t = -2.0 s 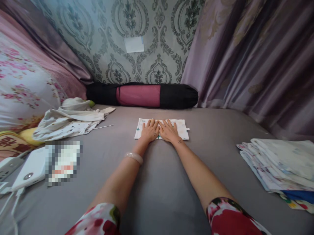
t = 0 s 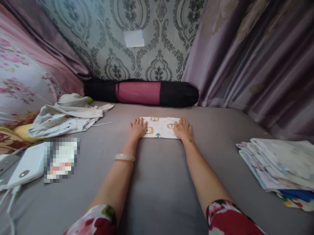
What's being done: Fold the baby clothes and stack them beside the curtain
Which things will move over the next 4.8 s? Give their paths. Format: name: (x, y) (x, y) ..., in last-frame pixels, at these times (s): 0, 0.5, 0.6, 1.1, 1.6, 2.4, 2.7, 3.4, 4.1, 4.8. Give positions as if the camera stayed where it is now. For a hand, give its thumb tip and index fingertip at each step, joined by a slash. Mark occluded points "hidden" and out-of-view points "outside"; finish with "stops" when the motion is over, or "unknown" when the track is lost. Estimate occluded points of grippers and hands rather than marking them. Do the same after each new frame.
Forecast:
left hand: (146, 123)/(142, 118) (143, 130)/(142, 124) (142, 131)/(142, 125) (142, 131)/(143, 126) (142, 131)/(143, 127) (136, 129)/(139, 124) (135, 128)/(138, 124) (135, 130)/(139, 123) (143, 123)/(142, 124) (144, 120)/(147, 119)
right hand: (176, 122)/(181, 119) (169, 124)/(170, 119) (168, 125)/(169, 120) (160, 124)/(162, 119) (154, 125)/(157, 119) (142, 123)/(145, 118) (139, 124)/(141, 119) (142, 122)/(144, 117) (167, 120)/(168, 117) (177, 121)/(174, 121)

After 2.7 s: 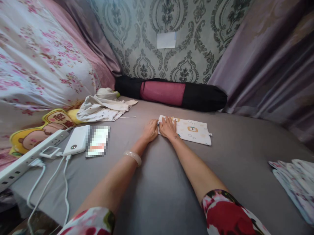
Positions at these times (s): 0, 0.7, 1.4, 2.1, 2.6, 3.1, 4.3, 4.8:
folded white baby garment with lion print: (183, 129) (183, 129) (180, 128) (182, 130) (188, 116) (184, 141) stops
left hand: (156, 126)/(159, 122) (157, 127)/(161, 122) (164, 122)/(163, 123) (165, 119)/(167, 119) (167, 105)/(170, 102) (156, 142)/(164, 141) (134, 137)/(130, 136) (176, 136)/(177, 131)
right hand: (160, 123)/(162, 118) (164, 121)/(165, 116) (189, 123)/(189, 120) (198, 126)/(195, 124) (214, 115)/(208, 111) (211, 156)/(200, 151) (206, 150)/(199, 147) (182, 137)/(180, 130)

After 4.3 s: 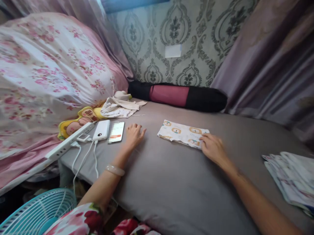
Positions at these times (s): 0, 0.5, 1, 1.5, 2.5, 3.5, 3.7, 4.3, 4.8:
left hand: (145, 130)/(142, 129) (180, 131)/(181, 127) (182, 132)/(182, 128) (177, 130)/(176, 125) (171, 128)/(169, 124) (167, 130)/(168, 126) (167, 130)/(168, 126) (165, 130)/(166, 124) (160, 127)/(162, 123)
right hand: (204, 142)/(199, 140) (184, 132)/(183, 126) (183, 134)/(183, 128) (188, 134)/(187, 128) (199, 135)/(200, 131) (188, 132)/(190, 127) (187, 133)/(190, 128) (177, 128)/(181, 125) (174, 128)/(177, 124)

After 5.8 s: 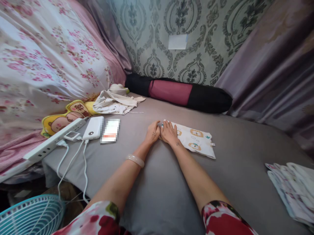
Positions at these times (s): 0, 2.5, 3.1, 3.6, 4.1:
folded white baby garment with lion print: (186, 138) (198, 140) outside outside outside
left hand: (158, 127)/(160, 122) (181, 125)/(178, 126) (298, 155)/(289, 157) outside (312, 188)/(294, 188)
right hand: (161, 127)/(164, 122) (227, 142)/(235, 146) outside unknown

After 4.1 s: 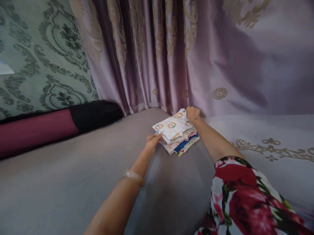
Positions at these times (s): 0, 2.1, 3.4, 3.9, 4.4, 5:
folded white baby garment with lion print: (173, 125) hidden hidden hidden (143, 141) (143, 141)
left hand: (164, 132)/(162, 138) (73, 178)/(78, 174) unknown

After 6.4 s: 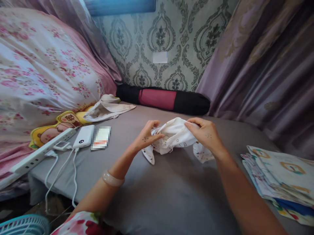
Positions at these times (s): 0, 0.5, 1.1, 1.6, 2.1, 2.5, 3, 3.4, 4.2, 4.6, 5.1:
white baby wrap shirt with hippo print: (174, 136) (176, 137) (171, 136) (179, 125) (175, 120) (181, 119) (176, 131) (167, 154) (167, 152) (167, 140) (168, 138)
left hand: (164, 136)/(162, 125) (157, 124)/(155, 125) (157, 117)/(155, 119) (163, 100)/(160, 102) (167, 101)/(164, 103) (167, 94)/(165, 96) (155, 102)/(155, 100) (156, 125)/(156, 126) (161, 126)/(161, 127) (163, 119)/(162, 119) (181, 127)/(183, 127)
right hand: (186, 123)/(185, 122) (192, 121)/(191, 122) (202, 123)/(198, 123) (202, 106)/(200, 108) unknown

